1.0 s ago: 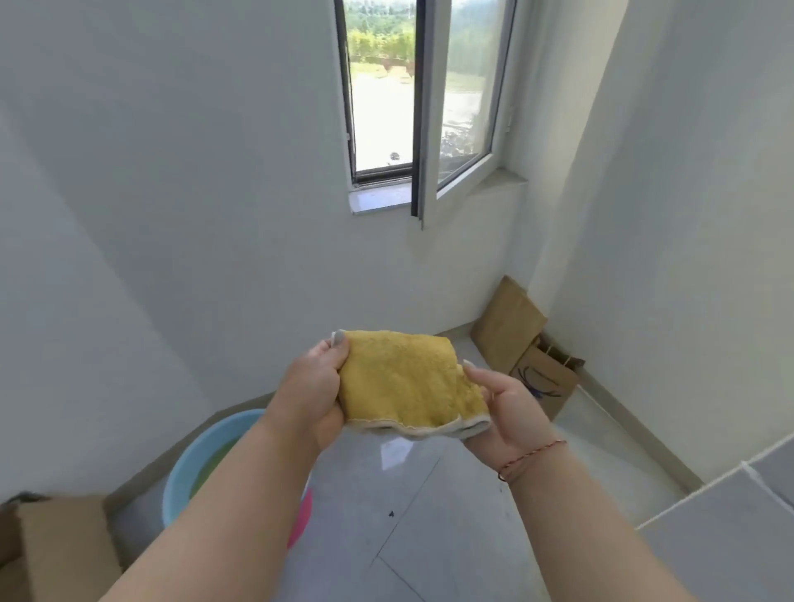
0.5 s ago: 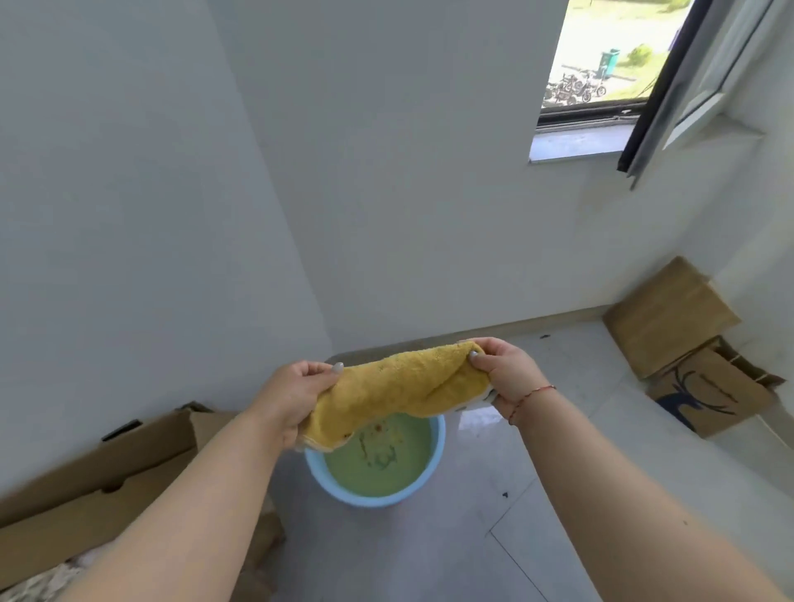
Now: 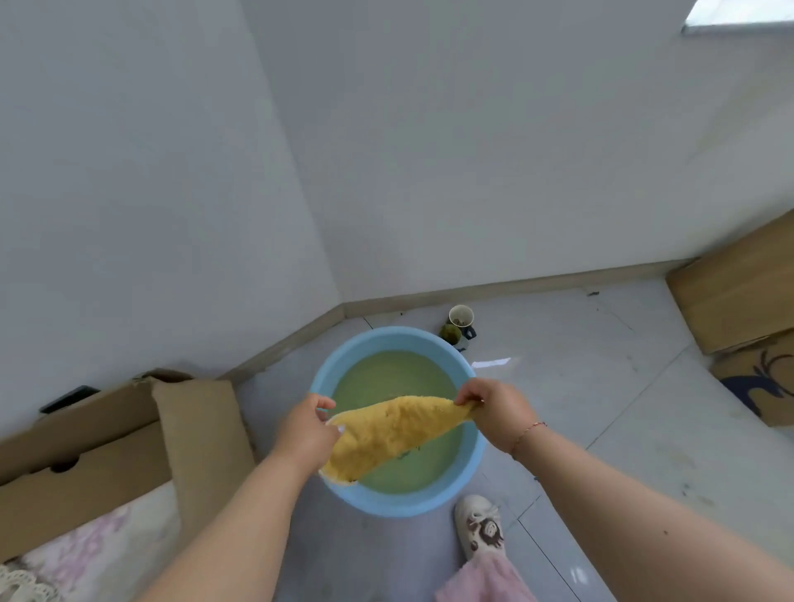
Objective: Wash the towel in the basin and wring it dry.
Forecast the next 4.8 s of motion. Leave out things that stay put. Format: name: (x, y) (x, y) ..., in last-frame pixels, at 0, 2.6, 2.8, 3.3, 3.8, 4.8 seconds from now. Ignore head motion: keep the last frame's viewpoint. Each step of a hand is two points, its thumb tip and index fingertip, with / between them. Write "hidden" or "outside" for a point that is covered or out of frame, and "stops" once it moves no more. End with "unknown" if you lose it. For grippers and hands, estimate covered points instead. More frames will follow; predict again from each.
yellow towel with white trim: (391, 431) (390, 410) (389, 417) (397, 374) (393, 379) (385, 388)
left hand: (342, 427)/(335, 408) (367, 388)/(373, 389) (373, 419)/(363, 389) (398, 378)/(394, 366) (369, 366)/(374, 366) (373, 350)/(383, 369)
right hand: (481, 409)/(454, 405) (404, 390)/(416, 398) (407, 436)/(415, 422) (404, 370)/(400, 365) unknown

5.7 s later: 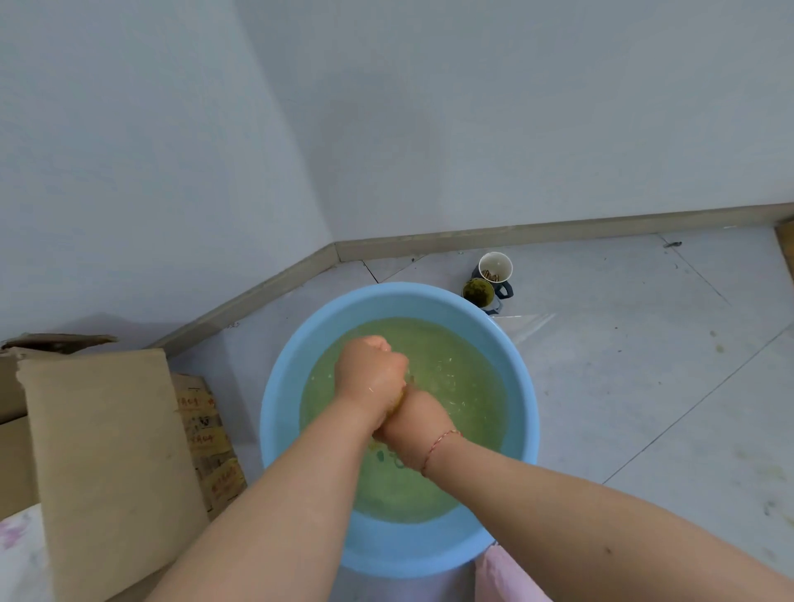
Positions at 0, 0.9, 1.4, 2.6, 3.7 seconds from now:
yellow towel with white trim: (401, 397) (405, 427) (461, 387) hidden hidden
left hand: (398, 372)/(383, 372) (413, 374)/(402, 395) (375, 318)/(378, 220) unknown
right hand: (373, 418)/(372, 411) (413, 450)/(429, 414) (542, 307)/(561, 350) unknown

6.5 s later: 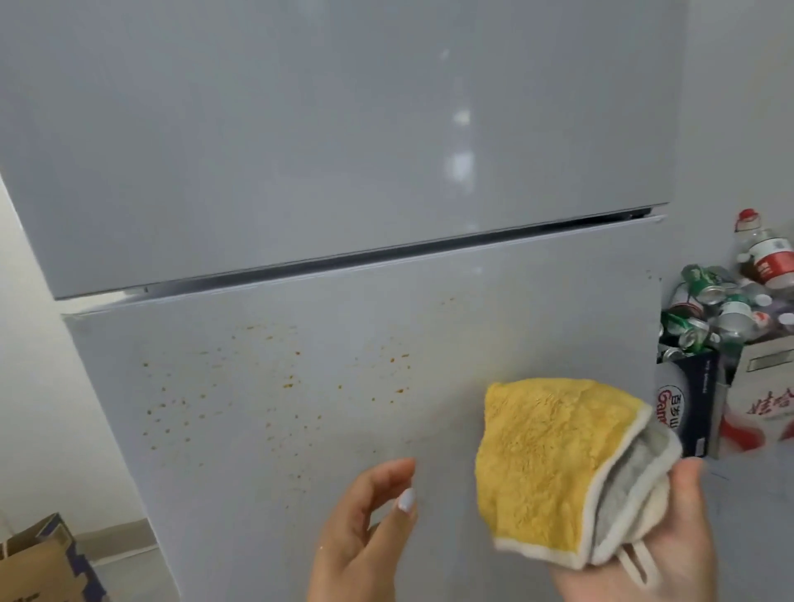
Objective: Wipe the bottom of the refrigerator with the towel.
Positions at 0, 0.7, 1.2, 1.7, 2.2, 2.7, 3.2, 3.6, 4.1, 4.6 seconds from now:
yellow towel with white trim: hidden (509, 292) (215, 322) (248, 408) (335, 360) (317, 481) (514, 321) (618, 323) (540, 331) (607, 387)
left hand: (430, 514)/(427, 468) (204, 461)/(230, 422) outside/(47, 413) (99, 388)/(156, 328) (39, 374)/(118, 311) (137, 392)/(154, 329) (405, 380)/(399, 318) (437, 374)/(432, 316) (435, 362)/(426, 290) (435, 366)/(427, 296)

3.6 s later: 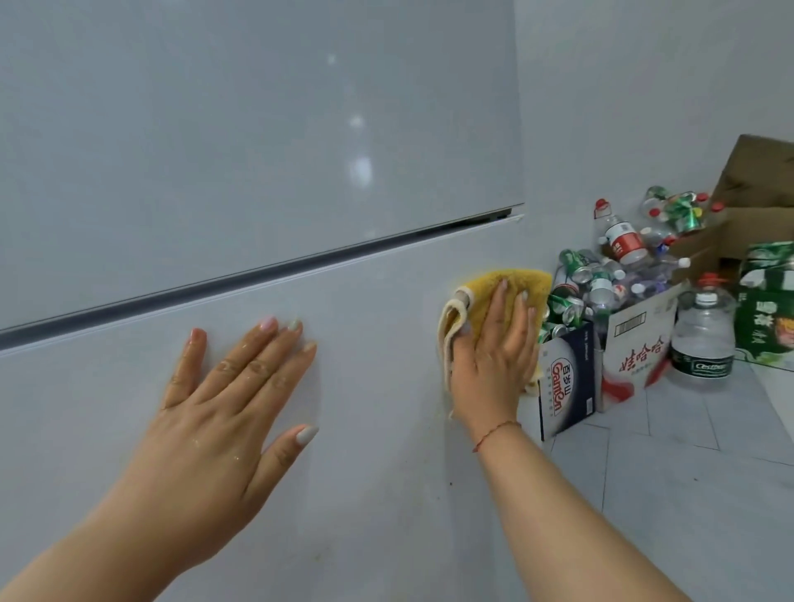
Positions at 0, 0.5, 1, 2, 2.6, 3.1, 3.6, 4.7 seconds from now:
yellow towel with white trim: (494, 325) (423, 344) (494, 387) (490, 422) (341, 573) (520, 491) (285, 545) outside
left hand: (310, 416)/(306, 348) (304, 405)/(292, 322) (305, 408)/(295, 327) (308, 413)/(296, 326) (303, 414)/(290, 325) (310, 414)/(291, 325) (309, 418)/(292, 328) outside
right hand: (466, 320)/(507, 282) (382, 381)/(398, 313) (466, 378)/(506, 345) (479, 410)/(518, 380) (329, 587)/(301, 568) (505, 478)/(538, 444) (240, 592)/(249, 528) outside

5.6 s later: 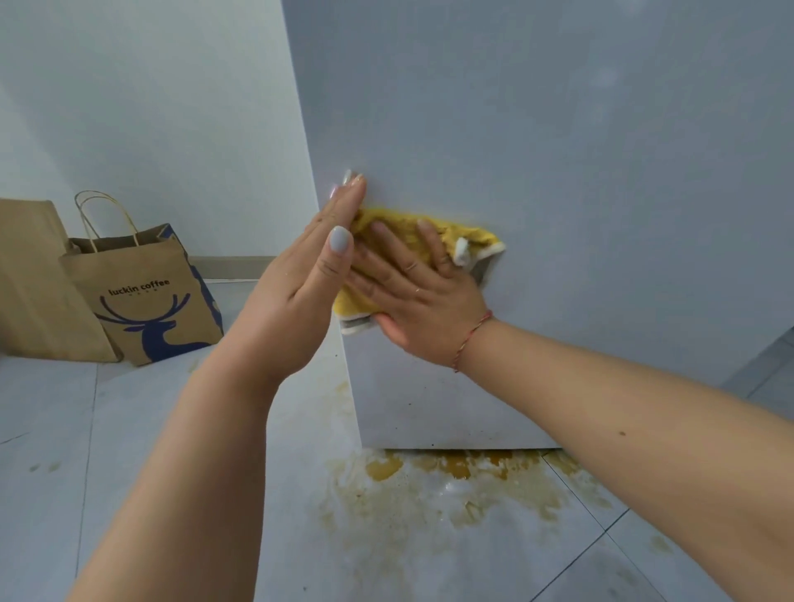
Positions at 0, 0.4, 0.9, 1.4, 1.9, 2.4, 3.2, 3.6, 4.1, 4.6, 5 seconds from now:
yellow towel with white trim: (409, 261) (433, 358) (608, 312) (483, 334) (709, 332) (545, 357) (670, 378) (605, 365) (666, 396) (533, 410) (551, 459)
left hand: (349, 224)/(360, 180) (371, 237)/(363, 183) (392, 253)/(374, 198) (452, 279)/(433, 223) (641, 293)/(643, 241) (623, 291)/(637, 237) (615, 287)/(635, 236) (600, 286)/(623, 235) (595, 287)/(619, 235) (576, 355)/(564, 331) (462, 423)/(455, 440)
right hand: (383, 286)/(346, 250) (448, 369)/(411, 364) (571, 337)/(600, 296) (467, 347)/(454, 315) (674, 329)/(749, 312) (520, 351)/(573, 352) (694, 355)/(702, 381) (612, 350)/(639, 369) (702, 383)/(692, 404) (569, 402)/(543, 400) (607, 446)/(540, 413)

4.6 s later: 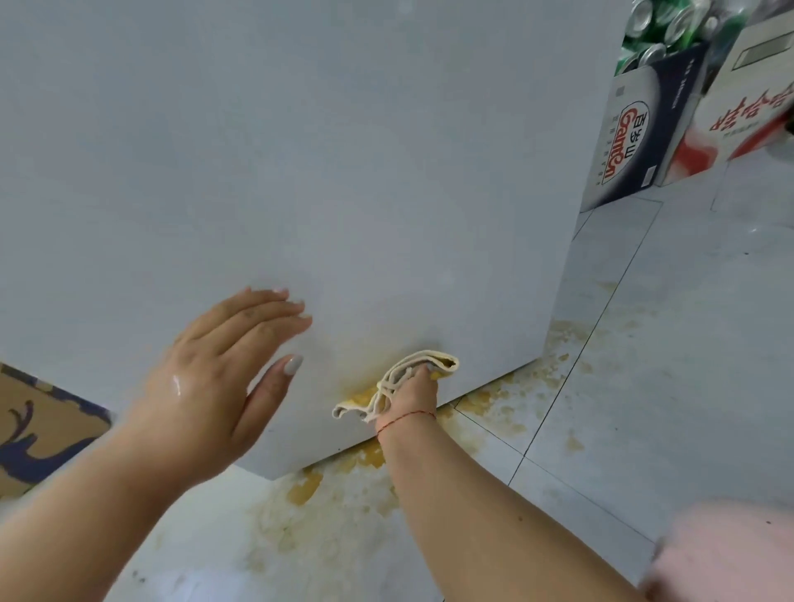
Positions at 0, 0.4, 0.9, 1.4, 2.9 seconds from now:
yellow towel with white trim: (395, 382) (356, 458) (345, 477) (318, 478) (292, 510)
left hand: (297, 353)/(303, 322) (280, 449)/(288, 466) (289, 453)/(310, 470) (250, 436)/(264, 456) (282, 459)/(263, 455)
right hand: (421, 361)/(407, 365) (390, 426)/(351, 405) (368, 418)/(320, 432) (321, 427)/(275, 444) (305, 460)/(301, 501)

